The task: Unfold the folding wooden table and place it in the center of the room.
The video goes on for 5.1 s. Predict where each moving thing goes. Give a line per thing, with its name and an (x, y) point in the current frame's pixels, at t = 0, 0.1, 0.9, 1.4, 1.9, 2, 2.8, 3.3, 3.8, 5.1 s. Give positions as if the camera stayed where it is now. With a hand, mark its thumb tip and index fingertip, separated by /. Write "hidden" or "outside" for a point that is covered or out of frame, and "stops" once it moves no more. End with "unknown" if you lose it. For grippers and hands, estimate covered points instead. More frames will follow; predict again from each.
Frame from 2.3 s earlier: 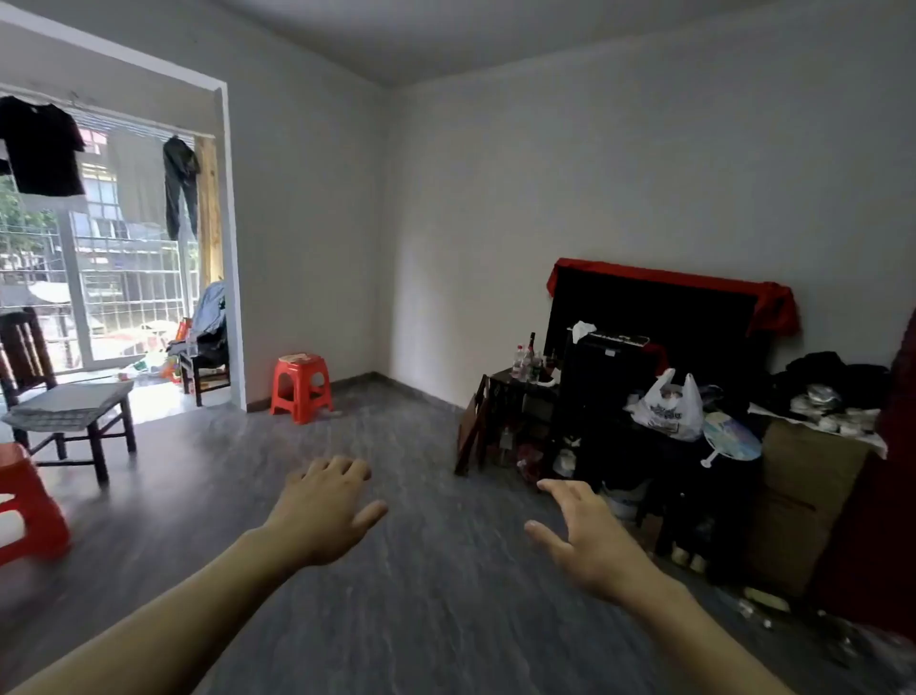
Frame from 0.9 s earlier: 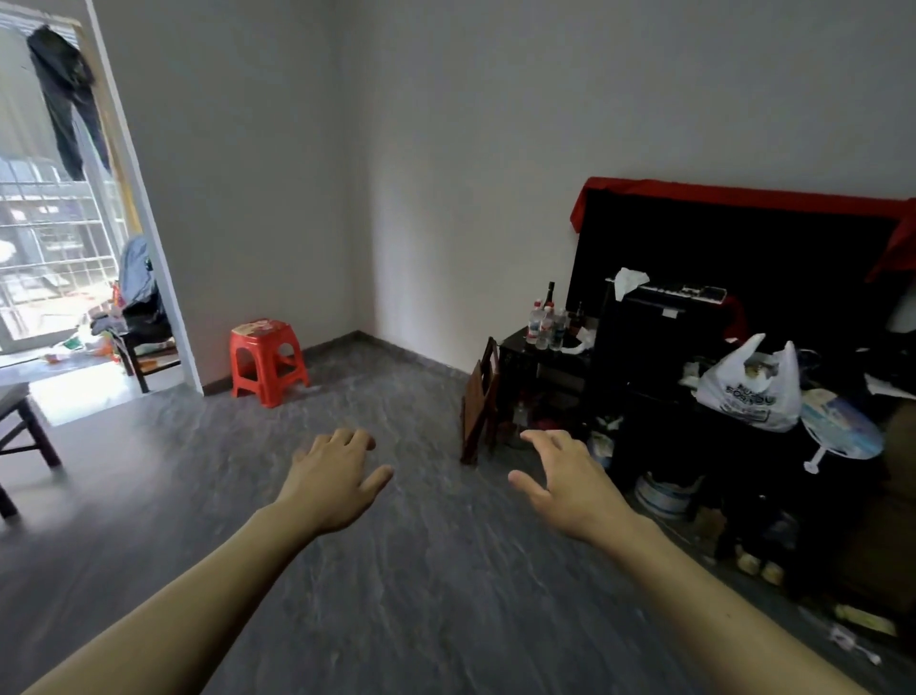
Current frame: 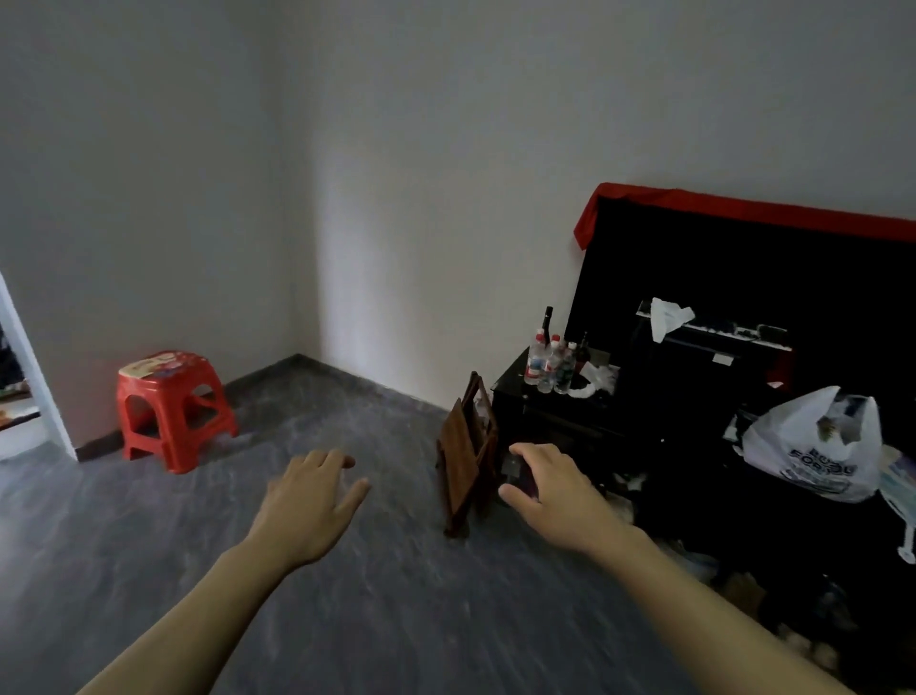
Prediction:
folding wooden table: (465, 456) (465, 456) (465, 456) (465, 456) (465, 456) (465, 456) (465, 456) (468, 455) (449, 457) (452, 389)
left hand: (365, 480)/(352, 464) (368, 448)/(357, 438) (408, 327)/(404, 326) (434, 311)/(433, 316) (470, 307)/(469, 316) (476, 314)/(476, 322) (480, 380)/(492, 379) (472, 398)/(486, 397) (453, 398)/(457, 402) (452, 317)/(456, 312)
right hand: (500, 485)/(513, 443) (491, 454)/(504, 421) (461, 338)/(473, 327) (476, 324)/(490, 318) (496, 328)/(509, 328) (498, 331)/(512, 333) (485, 398)/(495, 406) (477, 409)/(492, 416) (455, 409)/(462, 415) (442, 325)/(441, 324)

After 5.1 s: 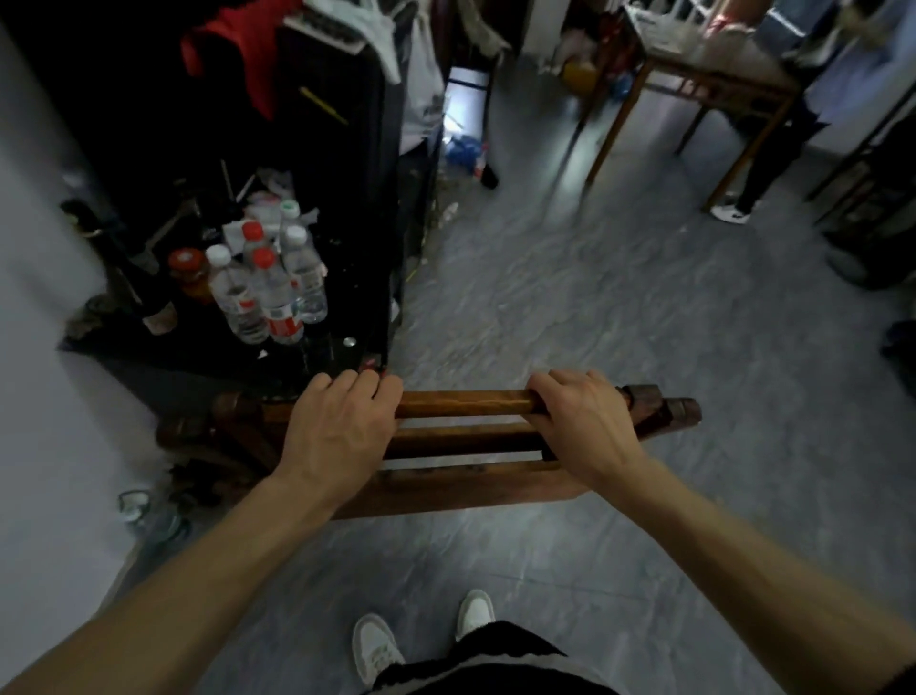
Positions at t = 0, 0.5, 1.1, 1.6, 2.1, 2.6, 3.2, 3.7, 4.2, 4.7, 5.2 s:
folding wooden table: (451, 447) (555, 477) (755, 492) (873, 480) outside outside outside outside outside outside outside
left hand: (382, 417)/(379, 399) (589, 424)/(582, 410) (849, 432)/(854, 416) outside outside outside outside outside outside outside outside
right hand: (525, 404)/(534, 404) (698, 444)/(717, 449) outside outside outside outside outside outside outside outside outside

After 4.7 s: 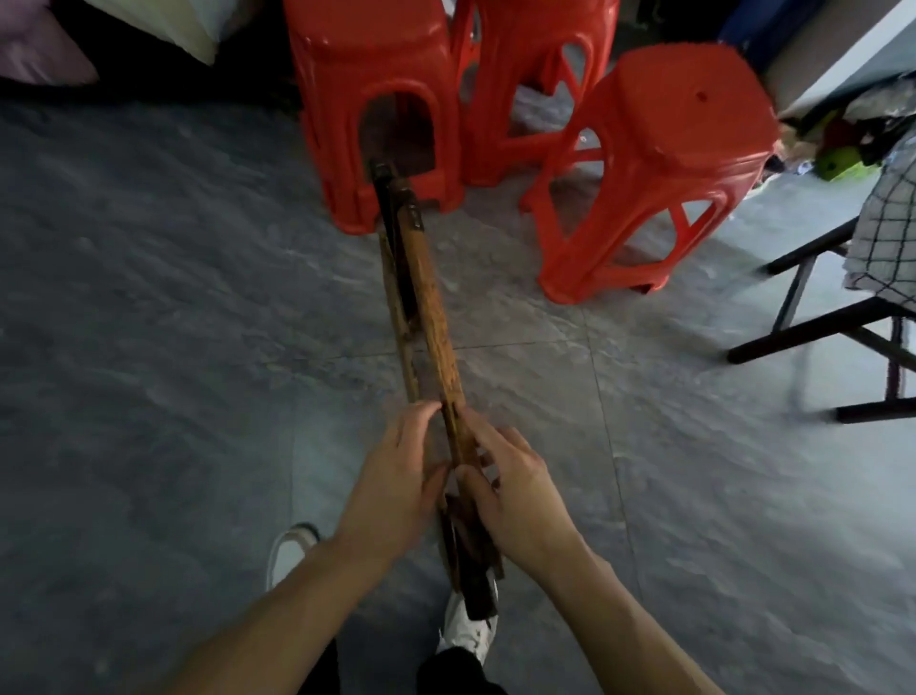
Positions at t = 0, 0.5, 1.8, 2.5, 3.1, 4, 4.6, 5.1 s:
folding wooden table: (432, 370) (437, 387) (449, 418) (450, 408) (433, 402) (394, 425) (432, 406) (499, 391)
left hand: (448, 461)/(442, 401) (495, 582)/(470, 502) (471, 558)/(429, 516) (470, 557)/(443, 525) (368, 593)/(357, 557) (228, 676)/(270, 638) (276, 654)/(344, 617) (349, 602)/(422, 565)
right hand: (466, 469)/(458, 400) (484, 553)/(487, 477) (468, 560)/(489, 518) (488, 558)/(494, 517) (572, 547)/(563, 511) (566, 556)/(529, 558) (624, 547)/(597, 546) (707, 570)/(669, 560)

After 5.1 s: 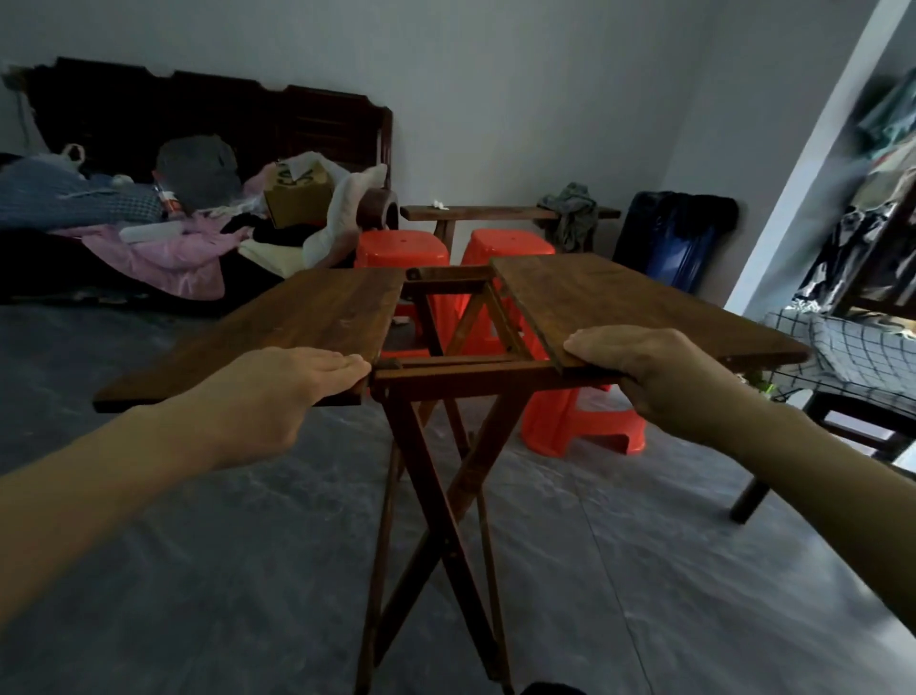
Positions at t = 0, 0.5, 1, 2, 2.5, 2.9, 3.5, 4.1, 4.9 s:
folding wooden table: (455, 344) (450, 363) (435, 379) (447, 426) stops
left hand: (298, 397)/(371, 349) (322, 409)/(411, 368) (360, 468)/(414, 413) (411, 560)/(431, 506) (357, 526)/(374, 446) (344, 517)/(388, 435) (356, 492)/(390, 420) (356, 481)/(401, 411) (297, 399)/(375, 384)
right hand: (609, 367)/(569, 344) (574, 455)/(553, 410) (544, 481)/(511, 431) (482, 572)/(467, 499) (449, 514)/(450, 445) (435, 513)/(433, 428) (438, 495)/(436, 412) (433, 491)/(450, 404) (345, 432)/(412, 436)

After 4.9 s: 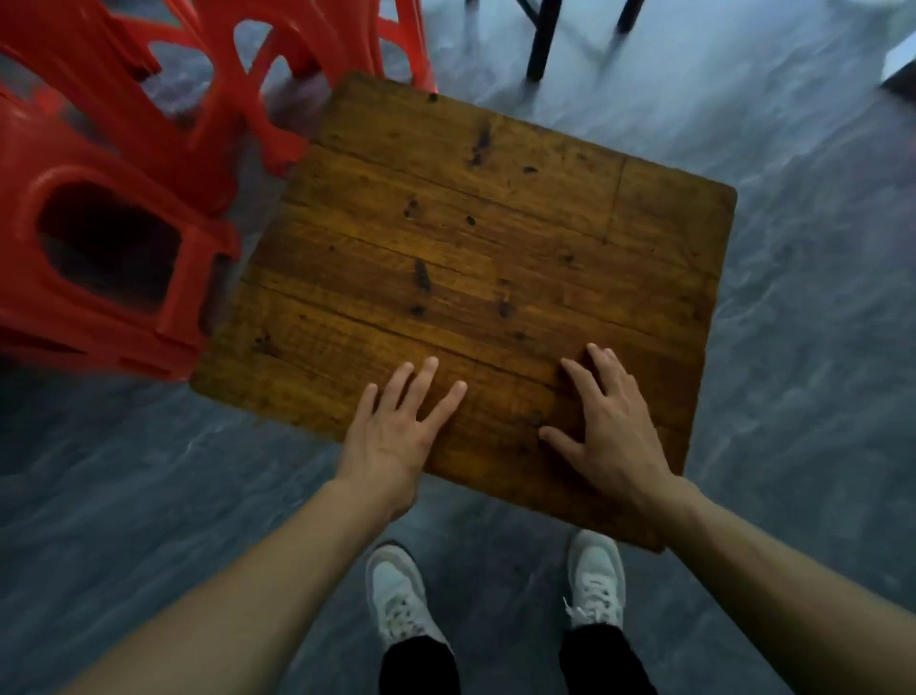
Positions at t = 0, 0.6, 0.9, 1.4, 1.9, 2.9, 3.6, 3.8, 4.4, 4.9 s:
folding wooden table: (479, 287) (479, 287) (483, 283) (496, 306) (531, 390) outside outside outside outside outside
left hand: (413, 478)/(459, 372) (359, 442)/(428, 374) (364, 426)/(418, 367) (396, 476)/(450, 404) (442, 608)/(497, 522) outside outside outside outside outside
right hand: (535, 427)/(564, 352) (563, 504)/(577, 420) (560, 487)/(569, 412) (612, 520)/(596, 444) (701, 623)/(675, 546) outside outside outside outside outside

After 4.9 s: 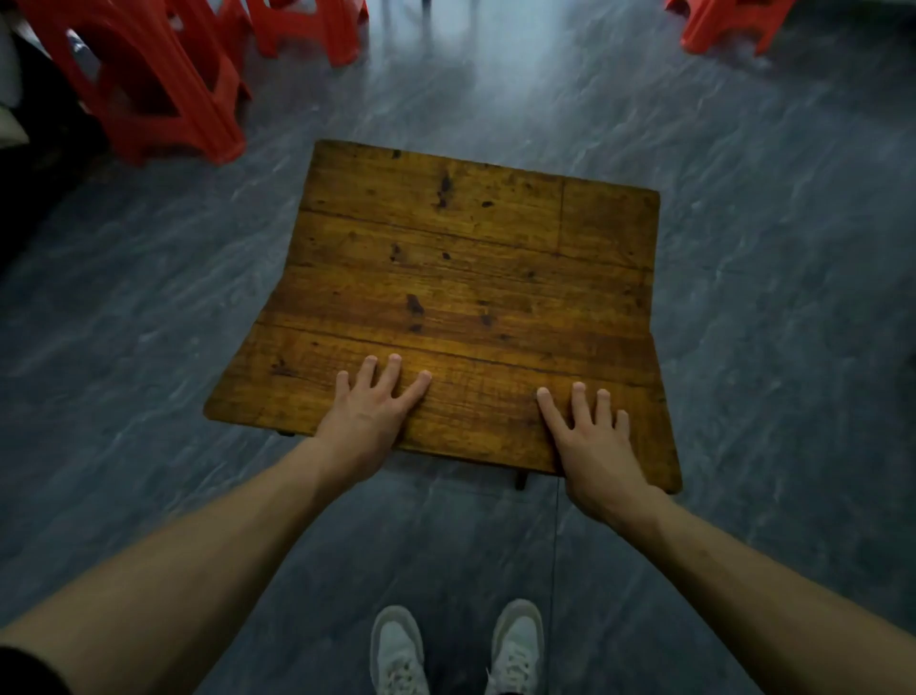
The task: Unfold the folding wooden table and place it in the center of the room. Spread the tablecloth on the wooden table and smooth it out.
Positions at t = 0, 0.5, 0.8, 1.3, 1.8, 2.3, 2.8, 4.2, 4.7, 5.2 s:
folding wooden table: (461, 305) (457, 337) (456, 345) (453, 354) (442, 358) (451, 367) (452, 384) stops
left hand: (383, 435)/(427, 364) (373, 476)/(419, 402) (375, 483)/(418, 420) (382, 488)/(420, 423) (348, 492)/(399, 427) (373, 514)/(409, 446) (417, 515)/(413, 442) unknown
right hand: (576, 458)/(548, 383) (565, 495)/(542, 420) (561, 500)/(540, 431) (552, 505)/(533, 437) (529, 516)/(511, 448) (548, 528)/(529, 455) (507, 523)/(522, 448) unknown

